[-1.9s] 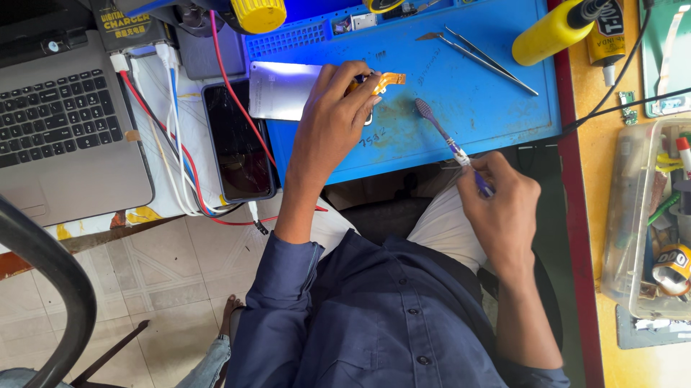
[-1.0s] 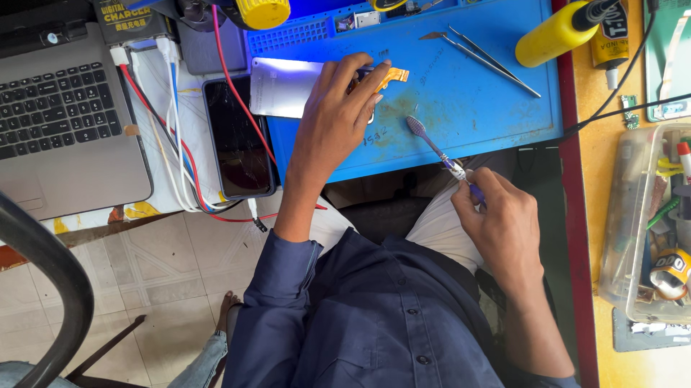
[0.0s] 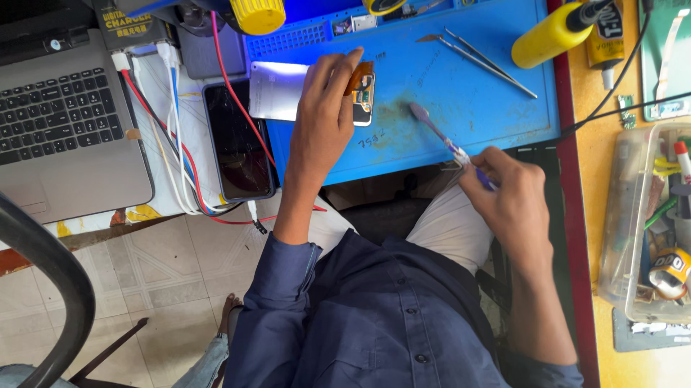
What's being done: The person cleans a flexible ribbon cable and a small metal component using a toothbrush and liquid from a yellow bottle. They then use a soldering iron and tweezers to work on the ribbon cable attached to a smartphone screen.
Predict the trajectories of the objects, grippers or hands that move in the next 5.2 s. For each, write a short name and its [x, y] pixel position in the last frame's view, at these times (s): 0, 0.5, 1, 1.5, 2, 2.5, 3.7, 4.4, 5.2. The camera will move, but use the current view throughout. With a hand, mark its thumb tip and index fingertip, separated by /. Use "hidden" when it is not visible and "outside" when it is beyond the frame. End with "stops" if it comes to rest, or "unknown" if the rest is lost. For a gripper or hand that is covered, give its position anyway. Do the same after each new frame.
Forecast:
purple and white toothbrush: [453, 149] [455, 147] [641, 108] [622, 52] [482, 131] [474, 118] [587, 27] [464, 152] [450, 143]
yellow squeeze bottle: [550, 36] [550, 36] [550, 36] [552, 57] [508, 130] [500, 117] [545, 35] [543, 42] [543, 42]
right hand: [467, 166]/[479, 159] [470, 166]/[480, 159] [550, 68]/[572, 65] [519, 66]/[566, 29] [498, 154]/[509, 112] [490, 138]/[501, 102] [523, 37]/[575, 12] [472, 176]/[473, 146] [472, 171]/[454, 136]

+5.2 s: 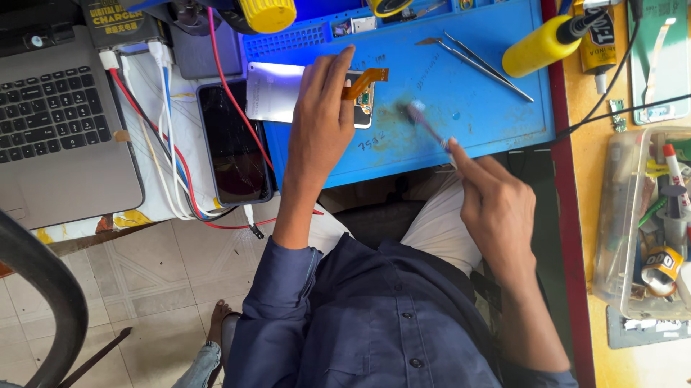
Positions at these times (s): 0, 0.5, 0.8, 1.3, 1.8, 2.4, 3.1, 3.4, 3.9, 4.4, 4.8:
purple and white toothbrush: [447, 145] [456, 142] [461, 142] [438, 148] [460, 144] [452, 150] [455, 137] [450, 140] [471, 113] [459, 70] [464, 77]
right hand: [469, 173]/[452, 139] [472, 166]/[457, 136] [475, 169]/[457, 136] [459, 173]/[440, 141] [471, 168]/[456, 136] [460, 171]/[442, 139] [465, 168]/[454, 133] [466, 171]/[450, 133] [476, 143]/[475, 118] [486, 81]/[483, 49] [490, 79]/[492, 61]

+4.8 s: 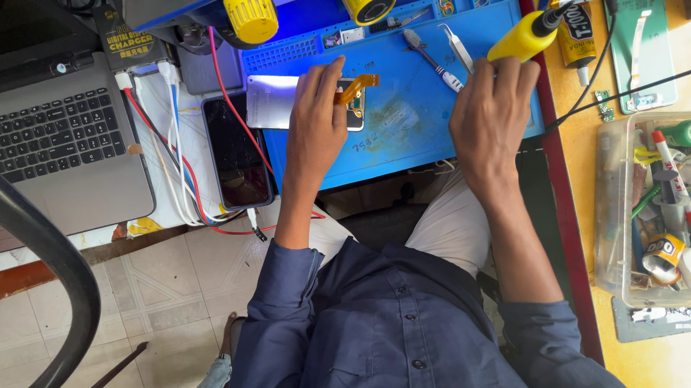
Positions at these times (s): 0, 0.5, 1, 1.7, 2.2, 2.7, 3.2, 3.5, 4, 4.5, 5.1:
curved metal tweezers: [464, 58] [437, 130] [434, 131] [442, 132] [419, 147] [405, 158] stops
left hand: [335, 102]/[342, 58] [337, 104]/[342, 58] [338, 102]/[342, 58] [335, 105]/[342, 59] [336, 103]/[342, 59] [339, 104]/[343, 59] [339, 102]/[344, 59] [341, 103]/[343, 60] [354, 150]/[345, 118] [375, 179]/[386, 152] [379, 180]/[391, 151]
right hand: [479, 79]/[480, 62] [446, 145]/[449, 131] [443, 147]/[445, 132] [448, 148]/[450, 133] [436, 161]/[435, 152] [415, 179]/[412, 163] [414, 185]/[407, 163] [414, 183]/[408, 164] [406, 185]/[404, 166] stops

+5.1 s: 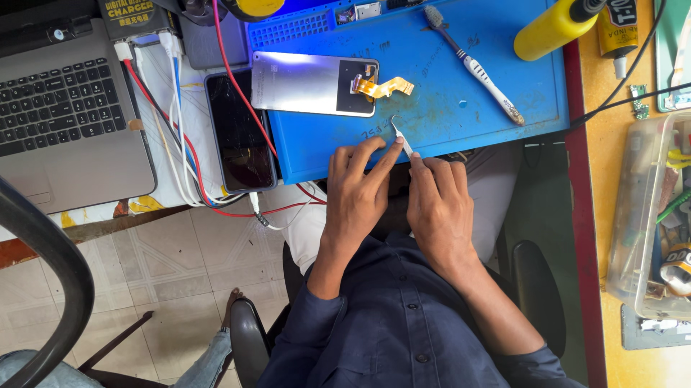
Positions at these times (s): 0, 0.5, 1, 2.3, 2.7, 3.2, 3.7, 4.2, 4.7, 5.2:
purple and white toothbrush: [471, 64] [471, 64] [468, 130] [453, 161] [464, 153] [481, 141] [408, 104] [401, 106] [470, 88] [492, 121]
curved metal tweezers: [411, 154] [418, 165] [419, 164] [420, 166] [422, 165] [424, 167] [378, 173] [373, 166] [373, 142] [360, 164]
left hand: [387, 168]/[401, 139] [382, 169]/[399, 141] [389, 164]/[399, 141] [391, 163]/[401, 142] [394, 166]/[402, 141] [398, 171]/[418, 146] [359, 171]/[364, 157] [349, 162]/[360, 146] [383, 160]/[383, 139] [375, 171]/[361, 149]
right hand: [416, 177]/[414, 154] [461, 134]/[470, 117] [488, 161]/[490, 156] [486, 185]/[476, 179] [487, 175]/[484, 176] [486, 164]/[489, 151] [418, 119]/[413, 106] [421, 110]/[419, 97] [435, 122]/[432, 126] [441, 145]/[438, 151]

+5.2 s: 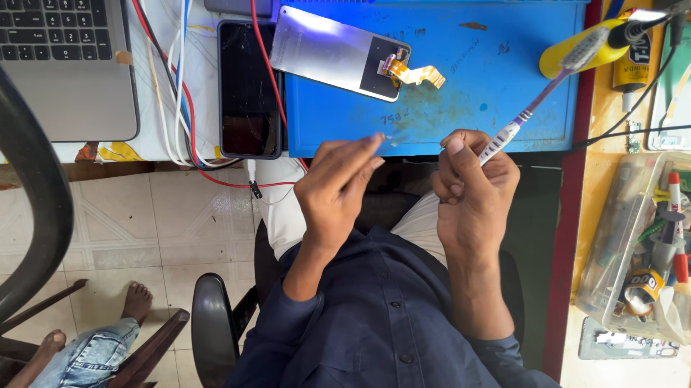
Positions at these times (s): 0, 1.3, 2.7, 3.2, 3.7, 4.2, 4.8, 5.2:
purple and white toothbrush: [515, 126] [520, 153] [509, 148] [509, 143] [471, 158] [446, 160] [439, 162] [505, 125]
curved metal tweezers: [369, 149] [370, 193] [368, 188] [367, 169] [343, 122] stops
left hand: [381, 158]/[376, 133] [379, 189]/[389, 187] [372, 182]/[386, 180] [372, 165]/[387, 161] [367, 127]/[369, 123] stops
right hand: [454, 143]/[449, 148] [452, 177]/[448, 175] [447, 171]/[439, 174] [451, 160]/[443, 161] [465, 192]/[476, 155] [449, 206]/[447, 163] [451, 205]/[445, 163] [500, 164]/[505, 125]

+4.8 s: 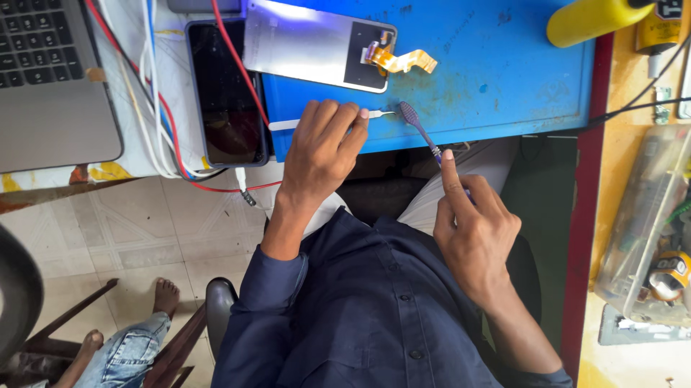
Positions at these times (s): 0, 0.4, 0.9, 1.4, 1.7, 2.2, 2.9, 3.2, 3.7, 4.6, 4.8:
purple and white toothbrush: [437, 154] [508, 109] [491, 51] [491, 51] [491, 51] [491, 51] [491, 51] [491, 51] [492, 76] [435, 162] [434, 164]
yellow squeeze bottle: [595, 18] [595, 18] [593, 11] [532, 136] [501, 141] [496, 134] [610, 45] [590, 18] [587, 24] stops
right hand: [457, 194]/[446, 152] [508, 146]/[510, 105] [568, 35]/[663, 3] [510, 150]/[539, 103] [487, 156]/[493, 122] [480, 147]/[487, 116] [579, 69]/[643, 39] [566, 29]/[626, 11] [516, 98]/[519, 103] [444, 189]/[447, 160] [444, 191]/[445, 164]

